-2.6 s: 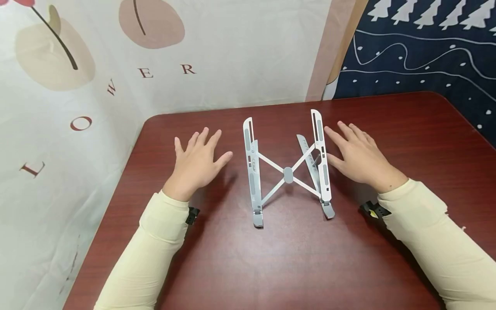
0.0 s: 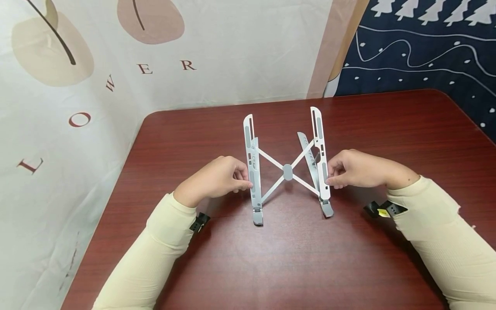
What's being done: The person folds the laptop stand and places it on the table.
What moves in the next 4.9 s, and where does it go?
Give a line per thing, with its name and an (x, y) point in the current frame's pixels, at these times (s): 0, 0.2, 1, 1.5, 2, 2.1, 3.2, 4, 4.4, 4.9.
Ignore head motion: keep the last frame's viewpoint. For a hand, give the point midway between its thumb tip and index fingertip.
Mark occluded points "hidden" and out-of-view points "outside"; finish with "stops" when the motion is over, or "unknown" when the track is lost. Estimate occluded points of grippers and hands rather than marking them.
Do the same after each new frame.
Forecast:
left hand: (240, 188) (241, 188) (241, 188) (242, 187) (243, 188) (243, 187) (245, 188) (247, 188) stops

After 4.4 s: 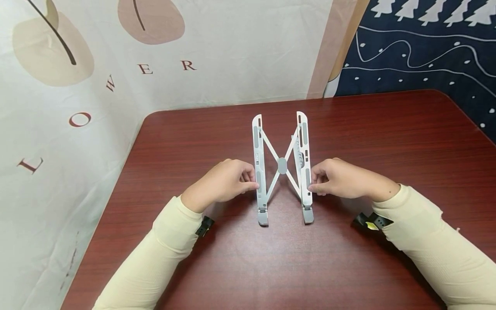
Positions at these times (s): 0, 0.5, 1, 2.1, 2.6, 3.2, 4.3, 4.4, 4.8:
left hand: (248, 188) (250, 188) (251, 189) (254, 189) (256, 190) (258, 190) (261, 192) stops
right hand: (308, 191) (305, 192) (304, 193) (297, 195) (296, 195) (293, 196) (287, 198) stops

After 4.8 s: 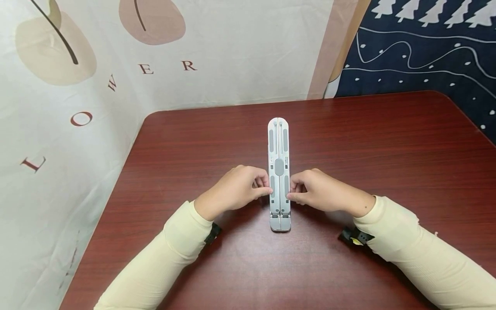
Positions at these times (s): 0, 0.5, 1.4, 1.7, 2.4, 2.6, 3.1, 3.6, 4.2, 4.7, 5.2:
left hand: (262, 192) (262, 192) (260, 207) (264, 210) (276, 225) (277, 228) (277, 234) (276, 234) (275, 233) (276, 233) (271, 232)
right hand: (285, 198) (284, 198) (288, 191) (291, 172) (277, 117) (275, 117) (270, 120) stops

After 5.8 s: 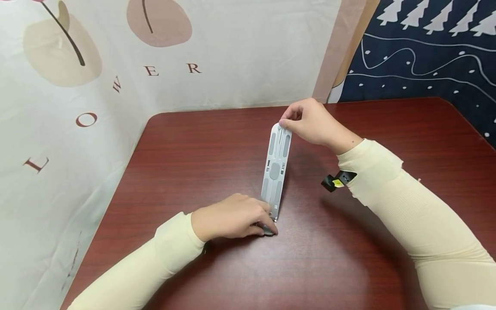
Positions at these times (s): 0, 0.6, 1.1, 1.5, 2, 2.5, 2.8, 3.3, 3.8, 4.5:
white and gray folding laptop stand: (275, 171) (278, 169) (281, 165) (281, 164) (281, 164) (281, 164) (282, 163) stops
left hand: (262, 237) (257, 231) (251, 222) (247, 218) (247, 217) (247, 213) (246, 210) stops
right hand: (275, 124) (286, 123) (294, 120) (294, 120) (293, 121) (294, 122) (296, 121) (302, 120) stops

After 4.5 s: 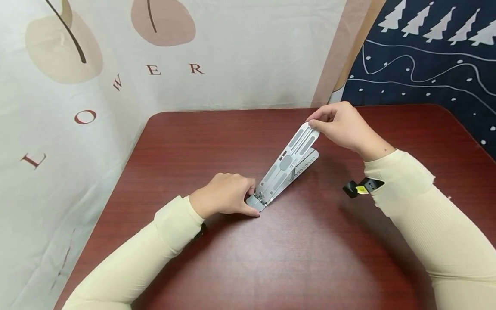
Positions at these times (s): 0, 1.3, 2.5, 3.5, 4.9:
white and gray folding laptop stand: (286, 163) (278, 155) (279, 155) (279, 155) (283, 159)
left hand: (246, 208) (236, 192) (237, 192) (237, 192) (236, 186)
right hand: (303, 122) (299, 120) (311, 125) (303, 154) (313, 169)

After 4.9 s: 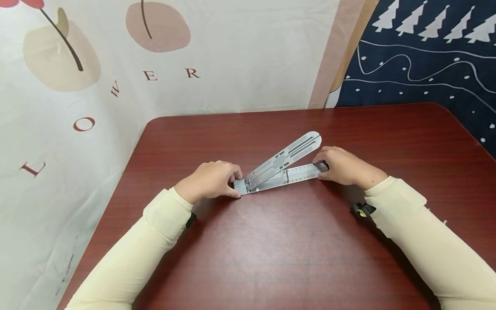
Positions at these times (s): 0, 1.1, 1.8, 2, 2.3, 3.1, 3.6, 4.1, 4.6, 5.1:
white and gray folding laptop stand: (280, 161) (284, 161) (284, 161) (284, 162) (284, 164) (281, 169) (281, 171) (281, 172) (281, 175) (282, 179)
left hand: (233, 189) (232, 170) (235, 163) (236, 161) (238, 159) (245, 155) (251, 154) (254, 154) (260, 154) (264, 157)
right hand: (310, 170) (315, 183) (316, 188) (316, 191) (314, 195) (310, 211) (305, 217) (298, 220) (294, 227) (290, 234)

